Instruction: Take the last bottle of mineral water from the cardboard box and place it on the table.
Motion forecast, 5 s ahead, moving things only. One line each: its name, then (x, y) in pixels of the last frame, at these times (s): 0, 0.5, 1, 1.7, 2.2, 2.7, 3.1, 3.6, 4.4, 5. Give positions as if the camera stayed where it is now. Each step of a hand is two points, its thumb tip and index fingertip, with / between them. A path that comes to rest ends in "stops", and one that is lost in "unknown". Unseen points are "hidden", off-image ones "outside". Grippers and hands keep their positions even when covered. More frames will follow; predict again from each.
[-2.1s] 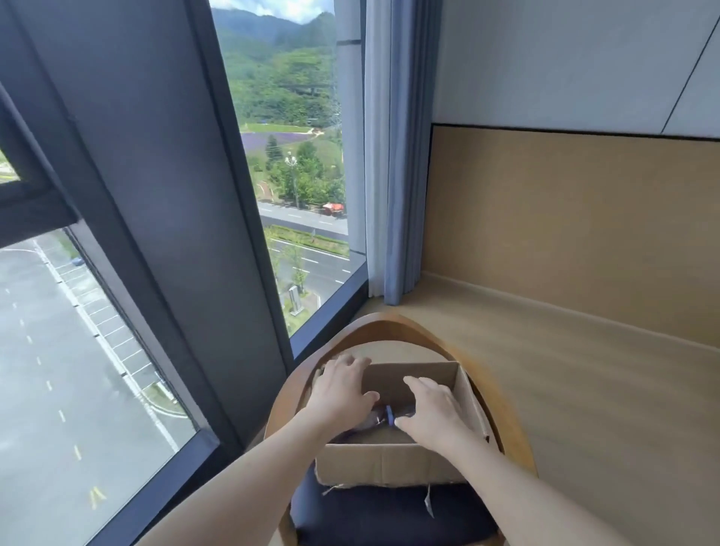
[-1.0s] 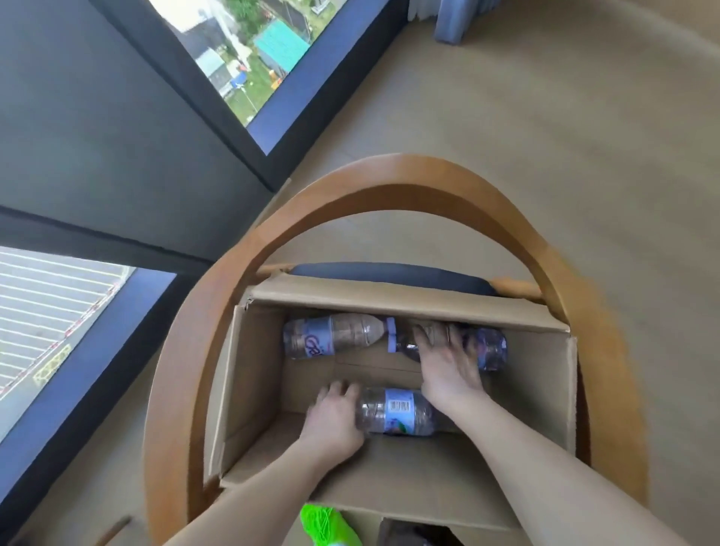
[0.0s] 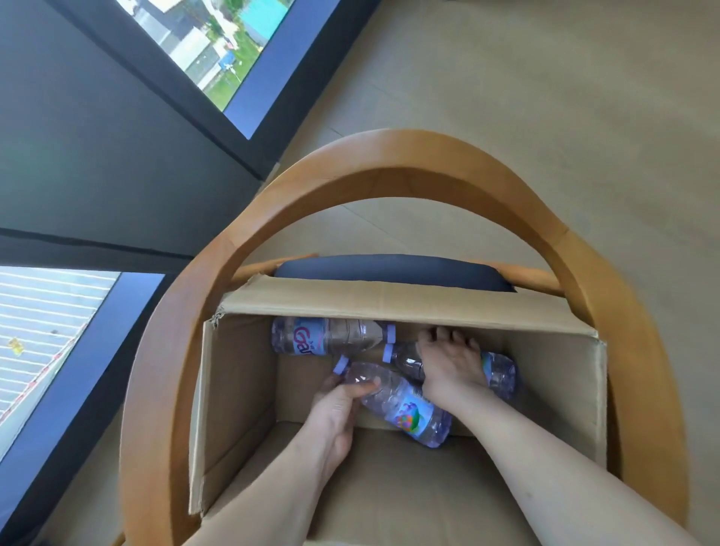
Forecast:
clear water bottle with blue label and cap: (397, 403) (388, 409) (367, 436) hidden hidden hidden hidden hidden hidden hidden
clear water bottle with blue label and cap: (456, 367) (437, 370) (437, 418) hidden hidden hidden hidden hidden hidden hidden
left hand: (383, 393)/(367, 372) (382, 386)/(376, 386) (371, 382)/(388, 397) unknown
right hand: (436, 378)/(427, 339) (409, 394)/(417, 356) (388, 421)/(407, 369) unknown

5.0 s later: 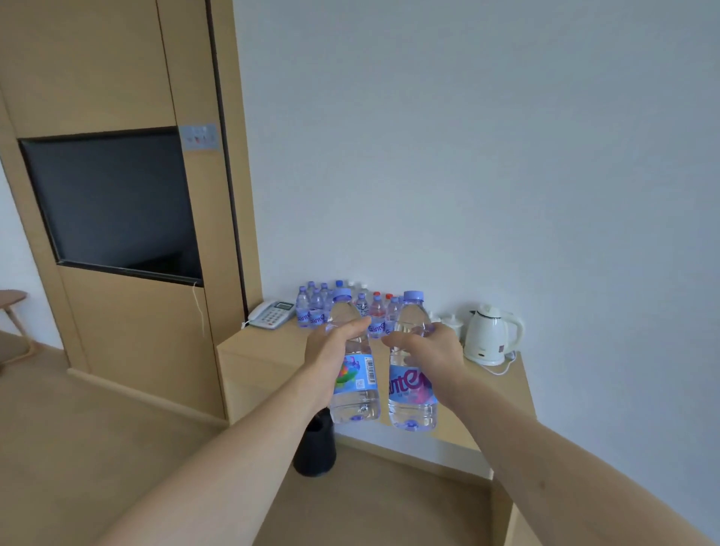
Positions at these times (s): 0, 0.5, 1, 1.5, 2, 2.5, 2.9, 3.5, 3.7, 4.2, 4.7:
clear water bottle with blue label and cap: (352, 360) (331, 274) (362, 272) (382, 262) (380, 265) (378, 267) (381, 261) (353, 256) (331, 258) (284, 269) (281, 283)
clear water bottle with blue label and cap: (413, 365) (388, 307) (403, 312) (407, 312) (407, 317) stops
left hand: (375, 321)/(364, 326) (357, 263)/(358, 278) (381, 269)/(379, 279) (392, 266)/(390, 277) (393, 270)/(390, 282) (391, 271)/(389, 283) (394, 264)/(389, 275) (363, 260)/(356, 266) (342, 257)/(336, 266) (304, 271)/(300, 277) (302, 289)/(293, 295)
right hand: (383, 337)/(407, 334) (371, 293)/(389, 294) (389, 303)/(405, 303) (399, 306)/(411, 300) (404, 318)/(409, 311) (413, 315)/(413, 307) (399, 303)/(408, 290) (365, 281)/(370, 276) (348, 281)/(354, 276) (319, 287)/(324, 286) (320, 295)/(326, 295)

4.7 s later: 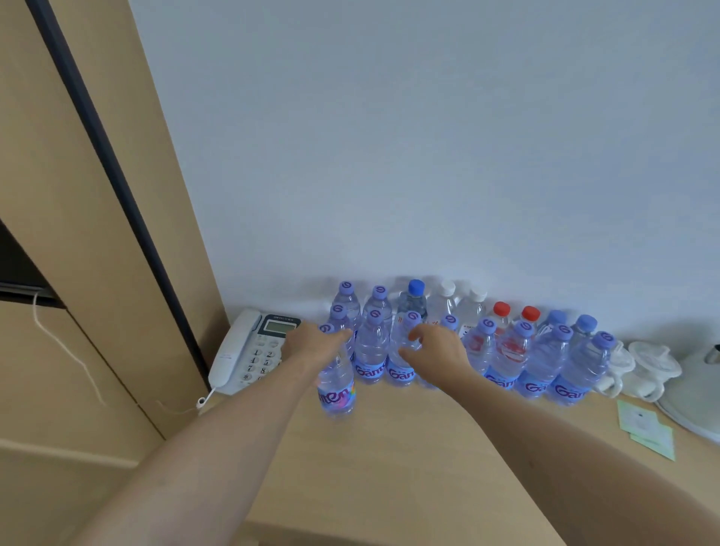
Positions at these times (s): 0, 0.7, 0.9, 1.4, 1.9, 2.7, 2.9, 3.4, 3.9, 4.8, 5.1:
left hand: (350, 329)/(327, 341) (335, 346)/(328, 343) (333, 344)/(323, 339) (350, 334)/(324, 326) (502, 367)/(505, 339) unknown
right hand: (405, 347)/(410, 334) (391, 347)/(396, 339) (391, 347)/(396, 339) (399, 353)/(405, 342) (530, 382)/(536, 362) unknown

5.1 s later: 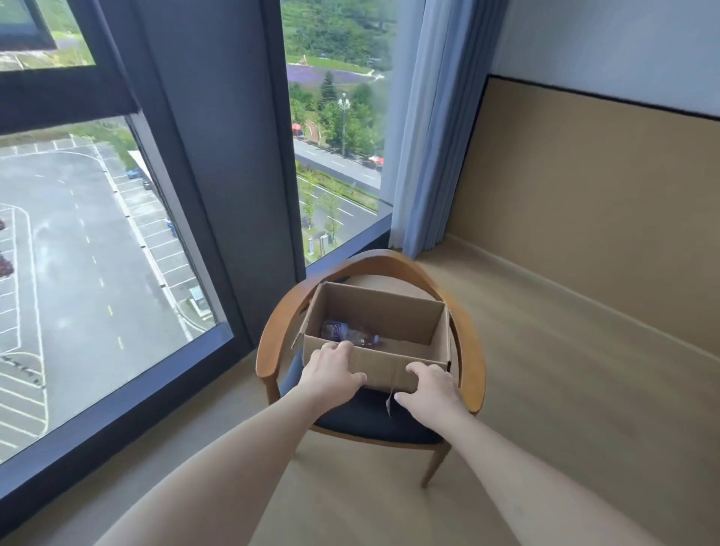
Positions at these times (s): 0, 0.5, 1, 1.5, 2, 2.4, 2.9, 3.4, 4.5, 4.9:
clear water bottle with blue label and cap: (349, 334) (349, 334) (349, 334) (343, 334) (349, 311) (322, 272) (82, 352) hidden hidden hidden
left hand: (364, 371)/(351, 344) (339, 318)/(329, 308) (355, 333)/(347, 330) (347, 342)/(338, 341) (340, 308)/(334, 303) (293, 274)/(287, 267) outside unknown
right hand: (396, 390)/(408, 364) (351, 322)/(359, 312) (355, 332)/(360, 322) (350, 343)/(357, 341) (348, 315)/(358, 310) (313, 273)/(326, 267) (3, 290)/(21, 301) unknown

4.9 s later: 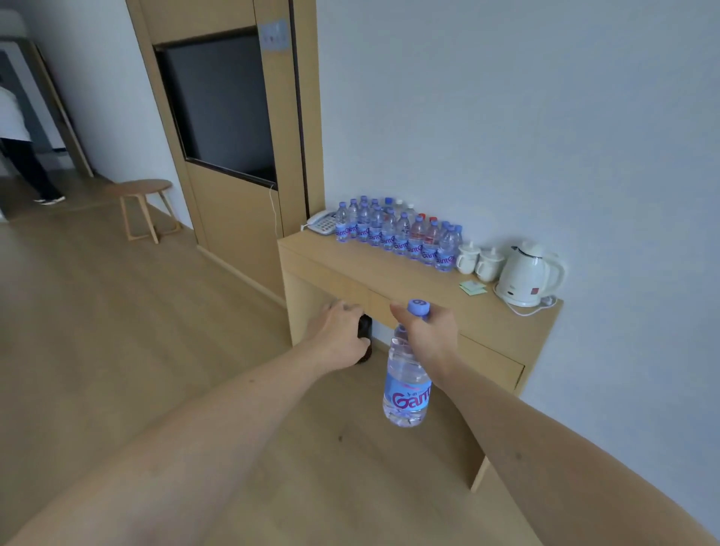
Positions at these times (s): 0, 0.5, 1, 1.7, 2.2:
clear water bottle with blue label and cap: (409, 367) (384, 260) (359, 235) (347, 219) (351, 219)
left hand: (366, 337)/(360, 317) (355, 250)/(349, 237) (335, 231)/(331, 223) (328, 204)/(327, 202) (337, 195)/(338, 191)
right hand: (395, 308)/(411, 327) (370, 227)/(379, 242) (351, 211)/(358, 225) (344, 206)/(351, 211) (350, 213)/(356, 213)

